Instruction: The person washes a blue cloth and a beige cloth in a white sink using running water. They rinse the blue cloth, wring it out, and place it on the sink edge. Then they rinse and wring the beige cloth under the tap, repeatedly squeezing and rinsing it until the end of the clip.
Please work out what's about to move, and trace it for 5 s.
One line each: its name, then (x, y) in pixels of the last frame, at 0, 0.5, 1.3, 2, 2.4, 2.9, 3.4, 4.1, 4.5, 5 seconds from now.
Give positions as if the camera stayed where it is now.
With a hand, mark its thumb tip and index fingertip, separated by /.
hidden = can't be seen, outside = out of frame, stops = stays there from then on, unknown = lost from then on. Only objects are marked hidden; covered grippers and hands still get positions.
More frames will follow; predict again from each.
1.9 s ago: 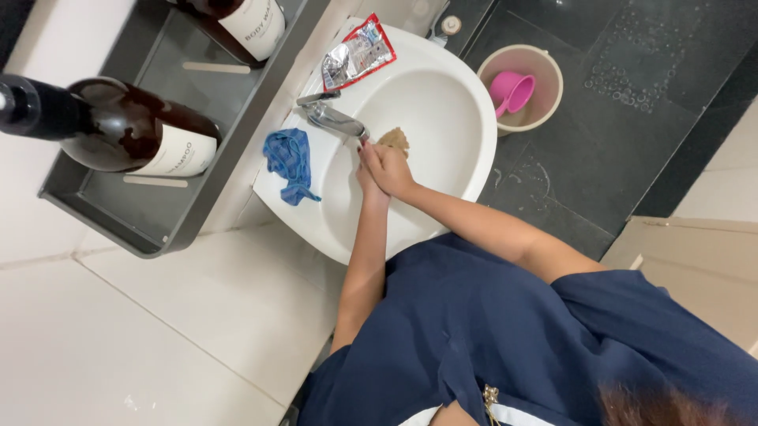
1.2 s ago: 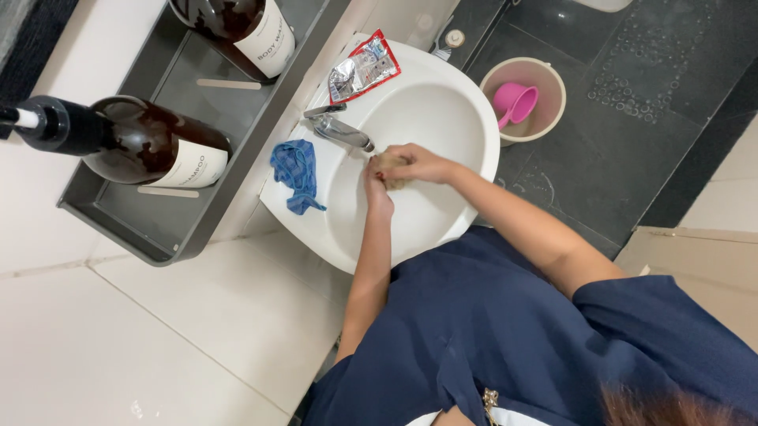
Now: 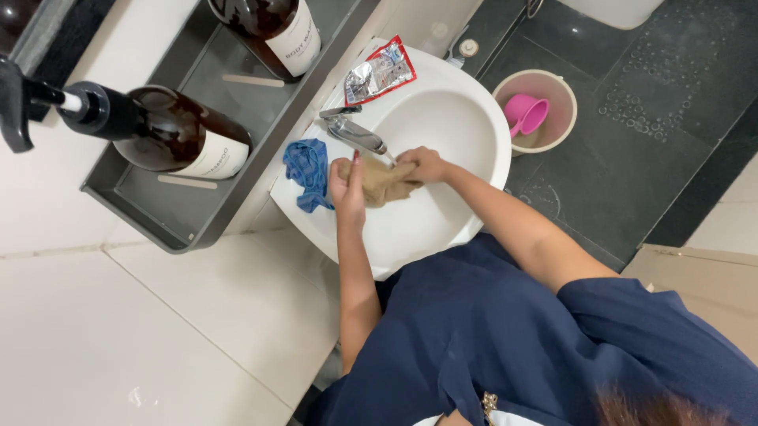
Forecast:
beige cloth: (381, 181) (382, 183) (395, 187) (382, 169) (389, 172) (400, 166) (385, 174) (395, 166) (384, 159) (388, 170)
left hand: (359, 162)/(356, 163) (372, 164)/(385, 158) (377, 171)/(377, 168) (367, 160)/(382, 157) (367, 160)/(382, 155) (370, 176)/(369, 166) (369, 159)/(387, 154) (367, 156)/(380, 158) (367, 162)/(359, 151) (378, 154)/(404, 155)
right hand: (400, 180)/(397, 168) (364, 209)/(384, 198) (390, 153)/(384, 142) (370, 169)/(375, 165) (382, 161)/(393, 169) (389, 135)/(390, 140) (370, 182)/(373, 169) (385, 150)/(393, 152) (380, 140)/(371, 134) (373, 156)/(359, 144)

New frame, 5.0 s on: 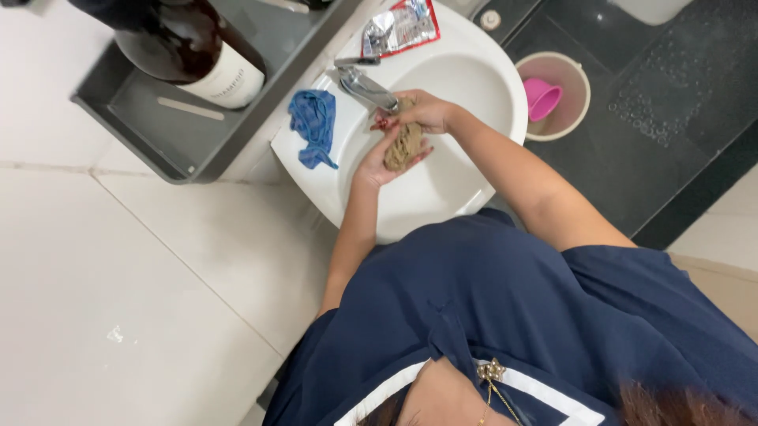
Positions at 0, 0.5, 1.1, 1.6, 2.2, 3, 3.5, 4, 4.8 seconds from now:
beige cloth: (404, 141) (407, 137) (413, 140) (412, 124) (396, 133) (416, 147) (410, 160) (396, 177) (402, 161)
left hand: (395, 123)/(420, 127) (426, 130)/(428, 134) (418, 146)/(403, 138) (427, 155)/(390, 121) (369, 120)/(393, 111) (396, 133)/(402, 147) (415, 178)/(392, 162) (410, 194)/(377, 164) (388, 156)/(388, 158)
right hand: (391, 124)/(377, 110) (391, 120)/(381, 109) (411, 98)/(406, 116) (402, 114)/(407, 108) (381, 129)/(387, 120) (431, 100)/(421, 125) (417, 121)/(434, 141) (396, 183)/(390, 162) (400, 137)/(407, 132)

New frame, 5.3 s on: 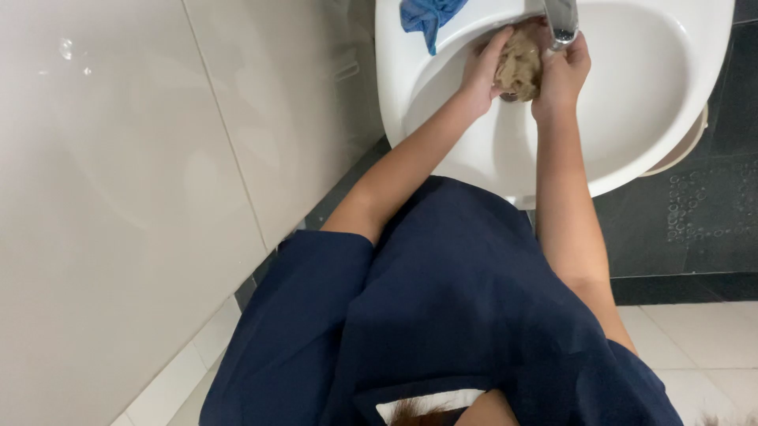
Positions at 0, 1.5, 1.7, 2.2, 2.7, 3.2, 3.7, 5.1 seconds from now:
beige cloth: (520, 64) (561, 45) (552, 46) (541, 51) (521, 59) (518, 66) (534, 67) (540, 96)
left hand: (513, 30)/(520, 34) (503, 47)/(513, 21) (507, 32)/(514, 20) (525, 15)/(527, 29) (515, 30)/(530, 44) (500, 30)/(497, 40) (537, 92)/(533, 23) (540, 94)/(557, 102)
right hand: (549, 34)/(549, 25) (678, 18)/(675, 13) (670, 26)/(677, 10) (524, 79)/(549, 35) (514, 59)/(531, 48) (555, 45)/(554, 55) (561, 48)/(561, 51) (543, 62)/(536, 55)

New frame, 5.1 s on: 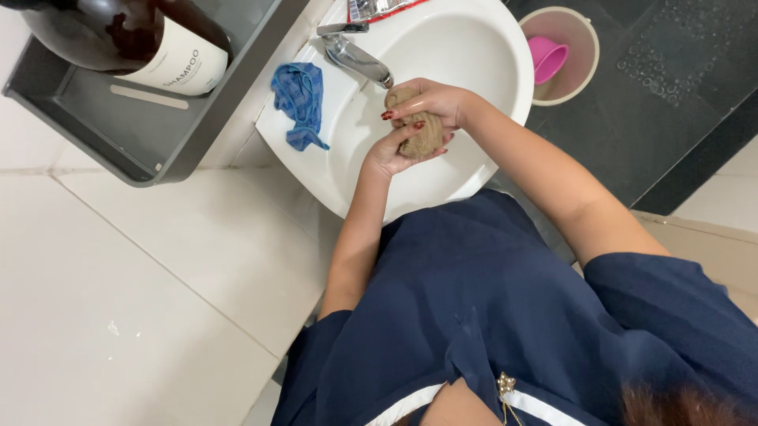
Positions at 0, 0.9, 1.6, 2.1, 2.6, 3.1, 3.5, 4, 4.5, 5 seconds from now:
beige cloth: (417, 128) (408, 112) (401, 108) (399, 97) (397, 104) (399, 101) (404, 99) (416, 107) stops
left hand: (416, 126)/(439, 114) (442, 127)/(442, 130) (411, 112)/(399, 106) (407, 109)/(415, 96) (402, 104)/(411, 97) (403, 105)/(409, 96) (413, 104)/(417, 98) (440, 117)/(432, 118) (423, 109)/(415, 108) (438, 134)/(426, 118)
right hand: (392, 114)/(385, 112) (376, 101)/(387, 113) (399, 53)/(393, 83) (384, 48)/(376, 71) (383, 42)/(368, 72) (379, 44)/(366, 71) (379, 44)/(369, 70) (393, 54)/(399, 85) (444, 56)/(429, 86) (393, 36)/(389, 28)

